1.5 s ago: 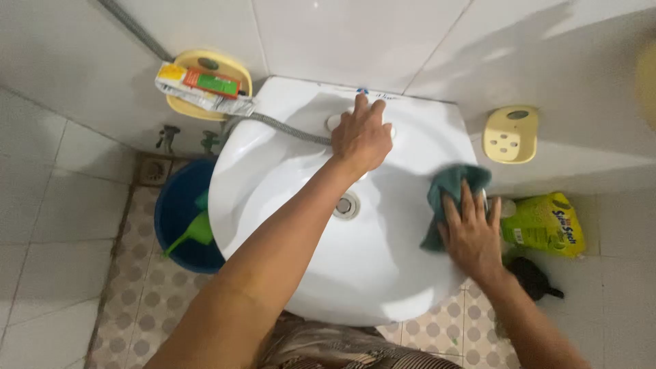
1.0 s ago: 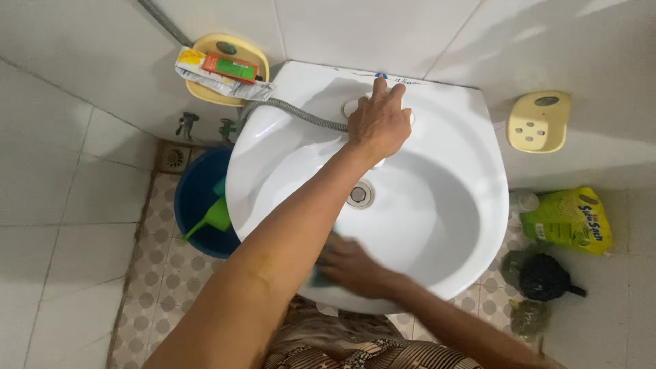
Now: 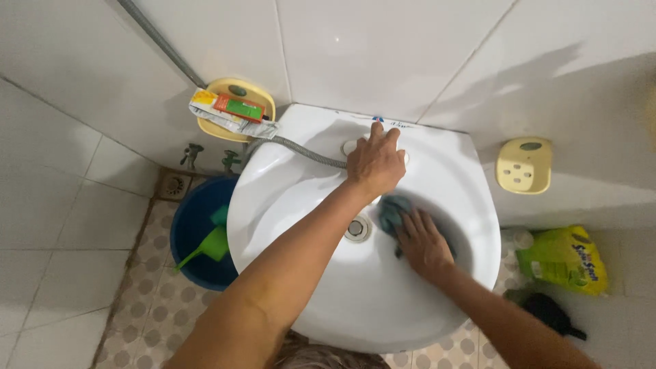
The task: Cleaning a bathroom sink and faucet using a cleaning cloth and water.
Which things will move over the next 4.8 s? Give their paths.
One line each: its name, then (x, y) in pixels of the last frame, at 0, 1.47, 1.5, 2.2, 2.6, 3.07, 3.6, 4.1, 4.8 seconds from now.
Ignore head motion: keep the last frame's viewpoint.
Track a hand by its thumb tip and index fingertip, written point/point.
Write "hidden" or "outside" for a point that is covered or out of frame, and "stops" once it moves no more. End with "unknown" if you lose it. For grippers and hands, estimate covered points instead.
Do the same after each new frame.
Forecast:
dark green cleaning cloth: (402, 218) (306, 171) (309, 174) (322, 129) (421, 157) (422, 141) (449, 177) (461, 197) (459, 196)
left hand: (403, 154)/(396, 135) (299, 213)/(289, 190) (299, 214)/(289, 192) (307, 203)/(297, 178) (365, 154)/(357, 132) (406, 154)/(398, 139) stops
right hand: (399, 251)/(394, 223) (323, 188)/(311, 162) (327, 190)/(314, 166) (340, 116)/(318, 121) (445, 171)/(426, 156) (398, 178)/(403, 149) (443, 203)/(447, 175) (452, 225)/(460, 199) (450, 222)/(454, 197)

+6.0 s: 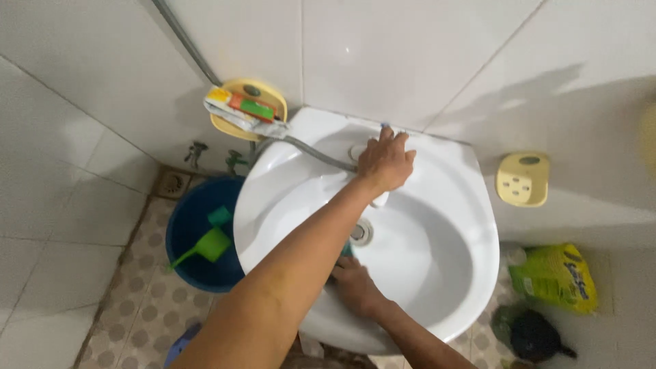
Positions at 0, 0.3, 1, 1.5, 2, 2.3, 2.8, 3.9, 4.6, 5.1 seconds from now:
dark green cleaning cloth: (345, 252) (402, 211) (377, 216) (422, 188) (395, 160) (399, 167) (421, 151) (467, 219) (465, 212) (387, 199)
left hand: (413, 151)/(403, 134) (406, 141)/(401, 134) (398, 140)/(397, 136) (395, 136)/(391, 127) (383, 115)/(364, 121) (392, 126)/(385, 112) (407, 139)/(382, 119) (407, 139)/(396, 138) (408, 138)/(398, 139) (317, 175)/(314, 163)
right hand: (333, 275)/(326, 262) (426, 199)/(412, 190) (400, 193)/(384, 185) (444, 179)/(425, 178) (391, 126)/(385, 141) (402, 157)/(408, 160) (429, 175)/(419, 157) (462, 232)/(463, 209) (450, 224)/(460, 203) (358, 205)/(375, 180)

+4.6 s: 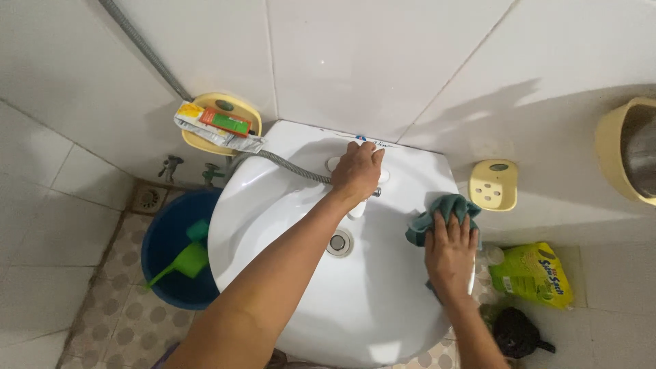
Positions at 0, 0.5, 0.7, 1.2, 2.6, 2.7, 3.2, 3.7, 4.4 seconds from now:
dark green cleaning cloth: (442, 219) (366, 210) (319, 203) (317, 167) (348, 133) (375, 148) (357, 131) (364, 146) (443, 237)
left hand: (382, 150)/(374, 150) (293, 190)/(290, 178) (280, 214)/(274, 201) (288, 215)/(278, 197) (305, 193)/(296, 173) (319, 177)/(318, 166) (350, 161)/(337, 158) (362, 142)/(352, 139) (396, 180)/(380, 167)
right hand: (428, 232)/(436, 211) (338, 217)/(353, 191) (305, 212)/(326, 185) (302, 200)/(309, 166) (360, 139)/(347, 128) (370, 163)/(367, 149) (367, 143)/(370, 138) (373, 158)/(375, 148) (431, 264)/(441, 237)

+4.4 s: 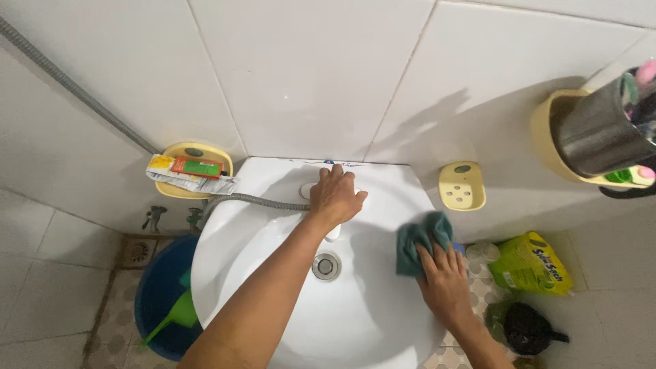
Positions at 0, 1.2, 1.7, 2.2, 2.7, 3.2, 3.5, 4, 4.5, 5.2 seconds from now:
dark green cleaning cloth: (422, 243) (309, 314) (358, 251) (262, 273) (340, 288) (278, 221) (267, 217) (377, 221) (378, 224) (342, 185)
left hand: (365, 195)/(350, 185) (361, 190)/(345, 185) (364, 189)/(349, 183) (302, 226)/(296, 210) (310, 282)/(299, 258) (271, 259)/(258, 236) (265, 262)/(251, 239) (303, 279)/(295, 255) (351, 185)/(334, 168) (312, 164)/(311, 163)
right hand: (416, 271)/(419, 243) (309, 351)/(302, 342) (363, 265)/(354, 248) (276, 304)/(273, 288) (343, 318)/(338, 292) (280, 232)/(281, 204) (265, 238)/(251, 210) (375, 239)/(373, 210) (380, 232)/(373, 207) (338, 192)/(339, 182)

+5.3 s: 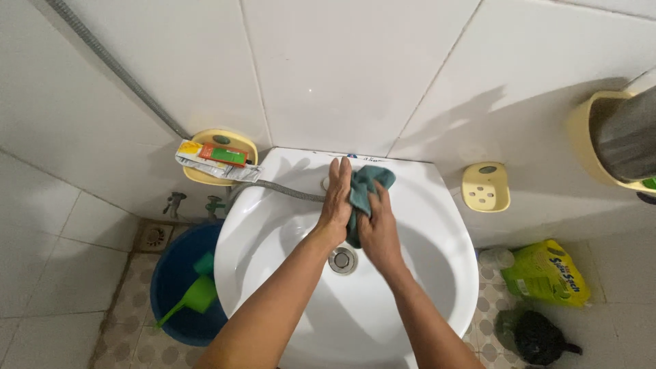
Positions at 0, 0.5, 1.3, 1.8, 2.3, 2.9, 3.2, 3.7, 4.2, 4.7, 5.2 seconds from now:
dark green cleaning cloth: (367, 195) (386, 171) (384, 167) (450, 229) (425, 199) (320, 306) (422, 273) (317, 305) (352, 258) (291, 276) (306, 162)
left hand: (342, 161)/(337, 160) (387, 159)/(359, 145) (379, 175)/(368, 168) (381, 178)/(366, 168) (380, 179)/(369, 168) (380, 181)/(368, 167) (381, 182)/(369, 170) (379, 179)/(368, 169) (368, 166)/(353, 151) (267, 235)/(257, 220) (283, 223)/(265, 197)
right hand: (365, 212)/(365, 191) (384, 177)/(383, 151) (379, 189)/(374, 169) (440, 251)/(449, 229) (416, 222)/(423, 200) (309, 346)/(300, 322) (415, 307)/(404, 277) (292, 332)/(283, 319) (345, 255)/(347, 248) (294, 300)/(280, 285) (302, 187)/(295, 173)

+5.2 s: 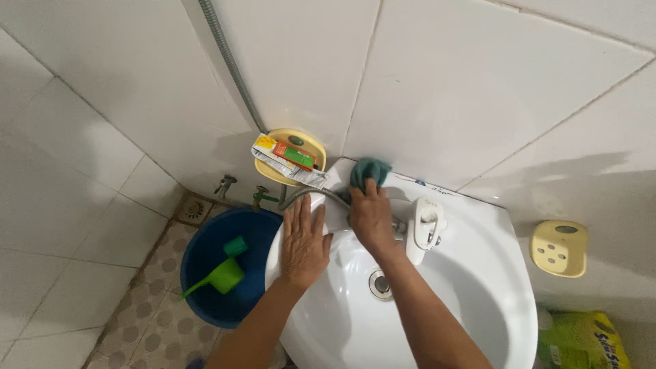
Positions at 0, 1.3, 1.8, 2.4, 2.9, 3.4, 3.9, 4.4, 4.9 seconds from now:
dark green cleaning cloth: (368, 177) (382, 234) (462, 209) (495, 249) (496, 242) (457, 200) (499, 300) (361, 328) (400, 294)
left hand: (332, 235)/(320, 205) (452, 239)/(438, 204) (453, 223)/(440, 196) (452, 224)/(435, 206) (451, 223)/(439, 204) stops
right hand: (359, 202)/(354, 187) (396, 263)/(397, 249) (451, 240)/(453, 208) (485, 282)/(482, 256) (491, 274)/(490, 249) (444, 234)/(443, 205) (493, 333)/(492, 303) (337, 363)/(328, 342) (389, 325)/(386, 308)

